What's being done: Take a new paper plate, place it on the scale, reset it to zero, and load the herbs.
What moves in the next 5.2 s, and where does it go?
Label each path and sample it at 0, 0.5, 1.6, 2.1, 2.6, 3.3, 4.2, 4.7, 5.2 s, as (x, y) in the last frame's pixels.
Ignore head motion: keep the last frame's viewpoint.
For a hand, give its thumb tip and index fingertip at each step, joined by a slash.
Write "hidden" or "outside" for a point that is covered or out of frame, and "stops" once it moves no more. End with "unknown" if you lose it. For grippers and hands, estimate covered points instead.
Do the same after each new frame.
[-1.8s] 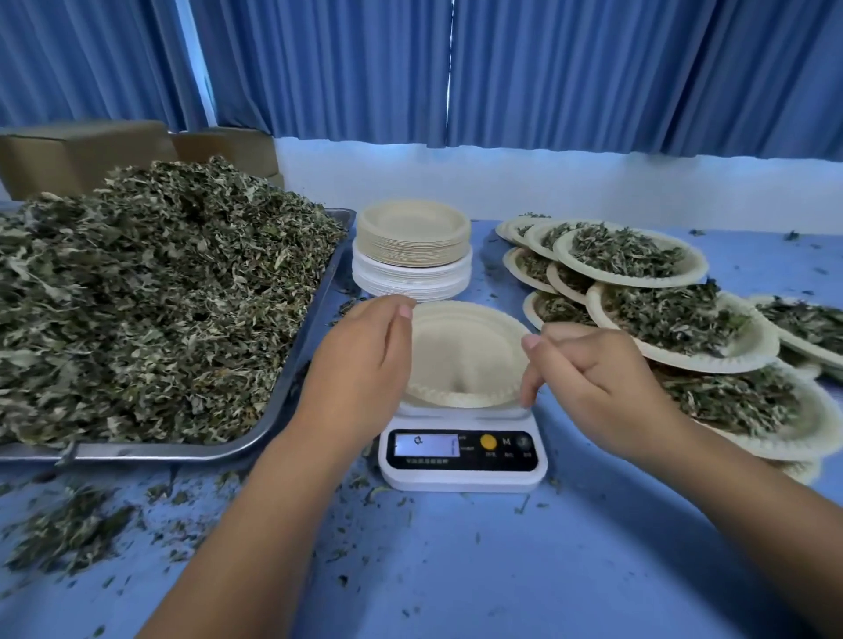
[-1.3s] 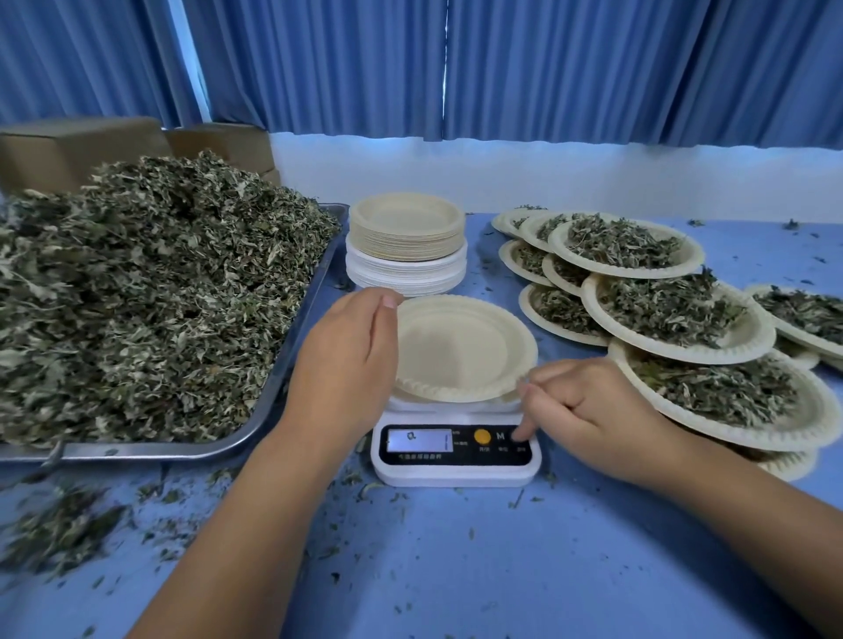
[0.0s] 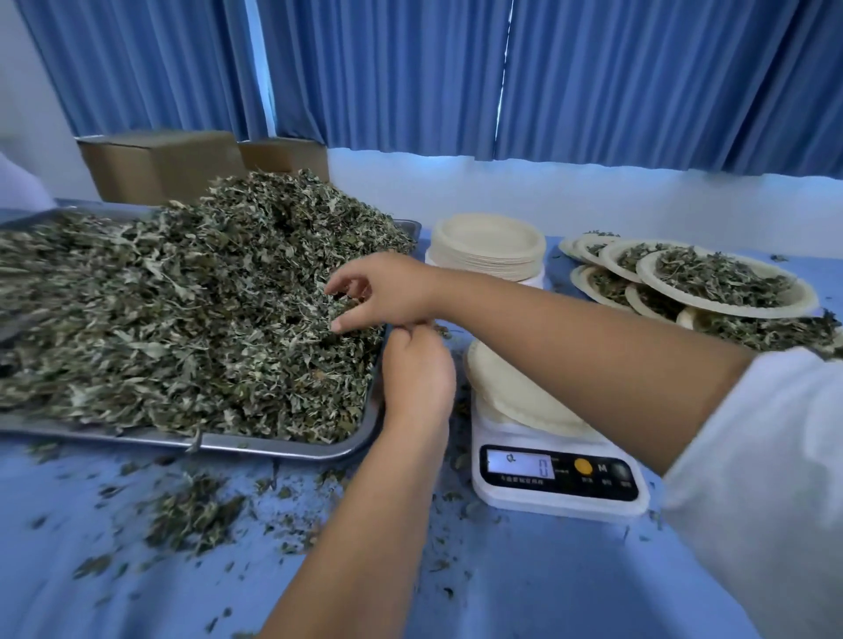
bunch of dried herbs: hidden (319, 328) (544, 297) (537, 362) (538, 375) stops
left hand: (412, 322)/(424, 320) (405, 332)/(417, 332) (384, 317)/(422, 303) (393, 322)/(430, 310) (394, 322)/(432, 313) (393, 319)/(433, 314) (388, 325)/(431, 316) (398, 333)/(425, 314) (390, 333)/(429, 320)
right hand: (331, 325)/(328, 297) (318, 341)/(304, 313) (537, 296)/(527, 275) (517, 371)/(502, 338) (533, 370)/(527, 358) (547, 300)/(537, 308) (526, 311)/(516, 318) (350, 327)/(338, 319) (343, 339)/(330, 332)

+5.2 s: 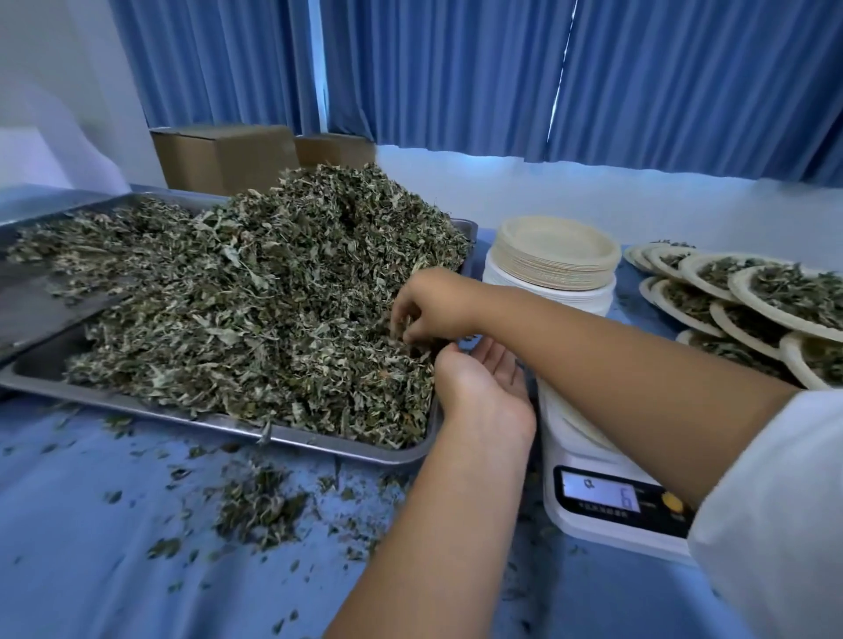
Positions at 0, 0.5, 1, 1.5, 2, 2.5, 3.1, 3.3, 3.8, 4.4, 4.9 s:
bunch of dried herbs: (410, 341) (435, 270) (614, 320) (617, 354) (657, 302) (672, 264) (502, 245) hidden hidden hidden hidden
pinch of dried herbs: hidden hidden hidden hidden hidden hidden hidden hidden (606, 359) (636, 314) (648, 340)
left hand: (458, 336)/(501, 325) (434, 323)/(469, 308) (455, 321)/(493, 311) (451, 317)/(489, 310) (452, 319)/(492, 311) (452, 319)/(493, 311) (460, 327)/(495, 316) (469, 321)/(493, 308) (458, 328)/(493, 320) (464, 329)/(497, 323) (465, 330)/(498, 324)
right hand: (404, 338)/(390, 329) (435, 267)/(433, 252) (604, 322)/(603, 298) (608, 350)/(620, 336) (640, 300)/(671, 290) (666, 259)/(667, 255) (487, 248)/(488, 244) (423, 291)/(430, 263) (598, 346)/(599, 338) (652, 311)/(643, 309) (657, 334)/(647, 334)

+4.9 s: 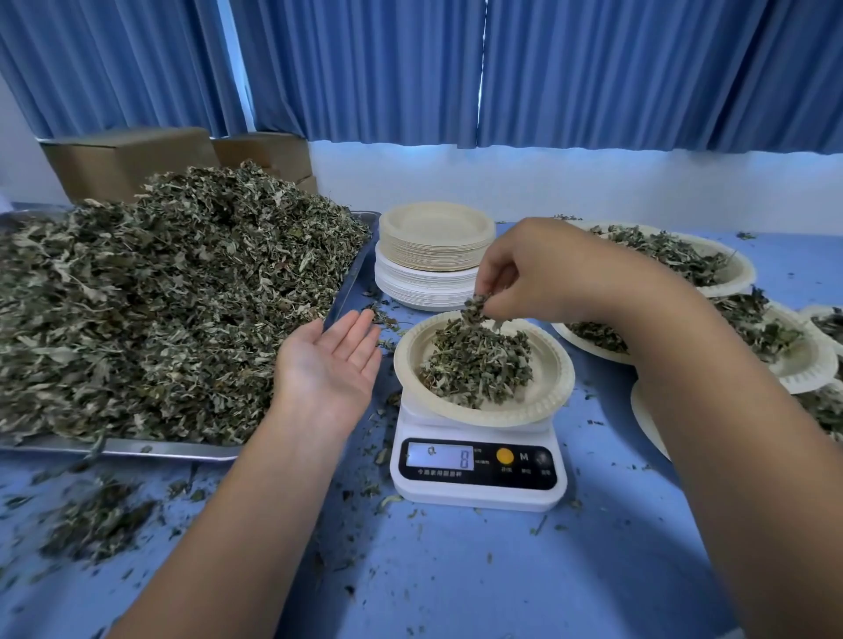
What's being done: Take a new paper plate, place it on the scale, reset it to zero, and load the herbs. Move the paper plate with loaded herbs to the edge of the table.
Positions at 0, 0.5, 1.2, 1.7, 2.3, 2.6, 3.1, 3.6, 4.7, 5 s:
beige paper plate: (483, 368) (483, 368) (483, 368) (483, 368) (483, 368) (483, 368) (483, 368) (482, 367) outside outside
bunch of dried herbs: (476, 365) (476, 365) (476, 365) (476, 365) (476, 365) (476, 365) (476, 365) (473, 362) outside outside
pinch of dried herbs: (476, 311) (479, 343) (499, 275) (496, 229) (294, 268) hidden hidden hidden hidden hidden
left hand: (325, 321)/(365, 311) (326, 320)/(366, 312) (325, 319)/(368, 312) (328, 320)/(370, 312) (322, 322)/(367, 308) (321, 316)/(344, 297) (378, 324)/(384, 318) (399, 349)/(400, 348) (829, 304)/outside outside
right hand: (483, 305)/(474, 306) (471, 366)/(459, 318) (487, 289)/(480, 263) (482, 247)/(480, 223) (285, 286)/(286, 242) (301, 309)/(291, 285) (525, 303)/(505, 299) (547, 335)/(539, 332) outside outside

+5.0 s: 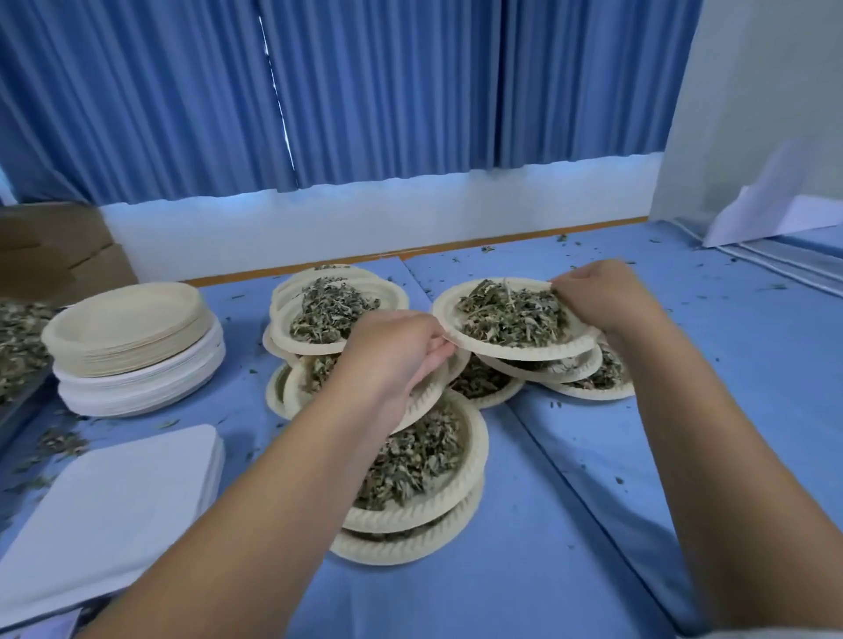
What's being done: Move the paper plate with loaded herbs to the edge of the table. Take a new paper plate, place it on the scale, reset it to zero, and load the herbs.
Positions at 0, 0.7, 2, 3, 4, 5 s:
beige paper plate: (515, 319) (500, 317) (488, 331) (472, 334) stops
beige paper plate: (124, 318) (124, 318) (124, 318) (113, 311) (105, 314) (138, 472)
bunch of dried herbs: (511, 315) (493, 315) (486, 330) (467, 330) stops
left hand: (442, 330)/(447, 326) (427, 309)/(434, 310) (458, 300)/(478, 287) (66, 355)/(82, 329) (42, 355)/(43, 322) outside/(12, 478)
right hand: (559, 284)/(561, 298) (567, 314)/(559, 314) (500, 288)/(501, 279) (129, 333)/(125, 319) (92, 335)/(106, 337) (136, 535)/(136, 507)

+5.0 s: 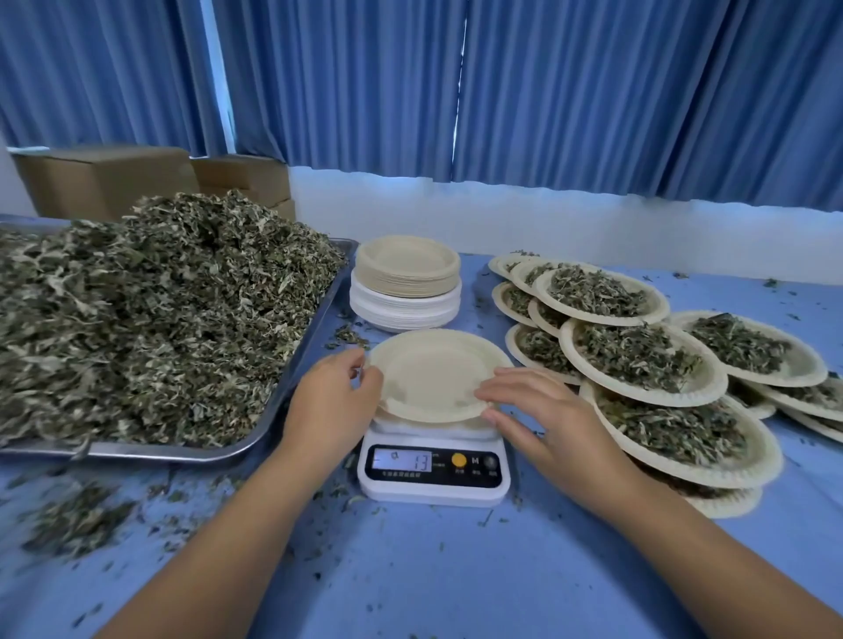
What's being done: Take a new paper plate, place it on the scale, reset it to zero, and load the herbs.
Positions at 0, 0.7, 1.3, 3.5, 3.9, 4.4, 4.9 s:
bunch of dried herbs: hidden hidden hidden (237, 293) (321, 285) (419, 330) (429, 376)
left hand: (370, 362)/(369, 349) (362, 352)/(356, 324) (359, 346)/(355, 324) (260, 341)/(304, 321) (261, 340)/(307, 321) (275, 337)/(323, 323) (277, 331)/(329, 326)
right hand: (488, 414)/(474, 395) (484, 421)/(469, 398) (489, 401)/(472, 382) (220, 297)/(223, 291) (312, 293)/(308, 291) (416, 333)/(416, 320) (415, 330)/(415, 334)

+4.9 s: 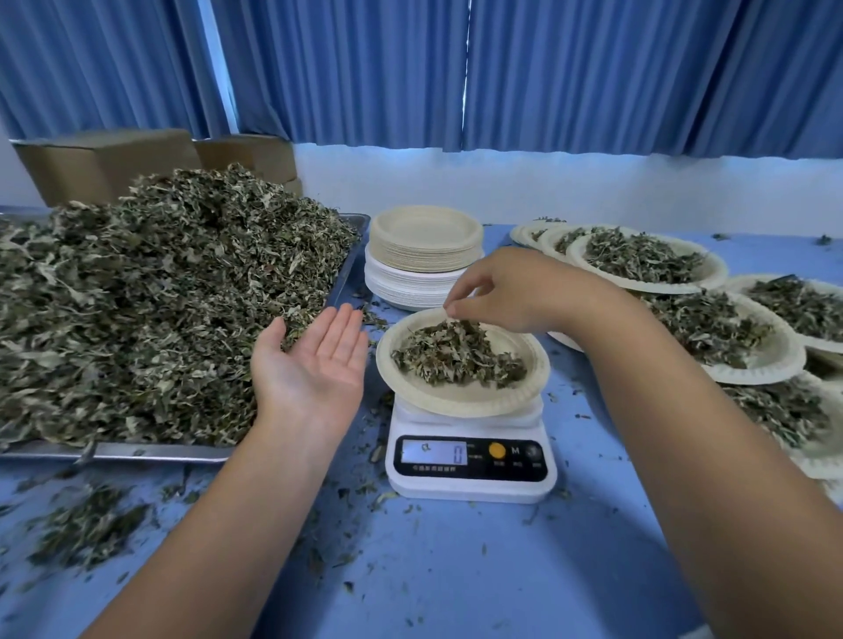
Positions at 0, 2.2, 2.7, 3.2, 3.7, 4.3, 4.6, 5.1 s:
pinch of dried herbs: hidden hidden (256, 375) (256, 305) (338, 267) (449, 336) (456, 291) (451, 276)
right hand: (441, 307)/(441, 312) (282, 372)/(249, 354) (268, 355)/(238, 355) (252, 305)/(251, 300) (342, 269)/(349, 267) (449, 342)/(455, 328) (449, 296)/(467, 291) (449, 279)/(468, 278)

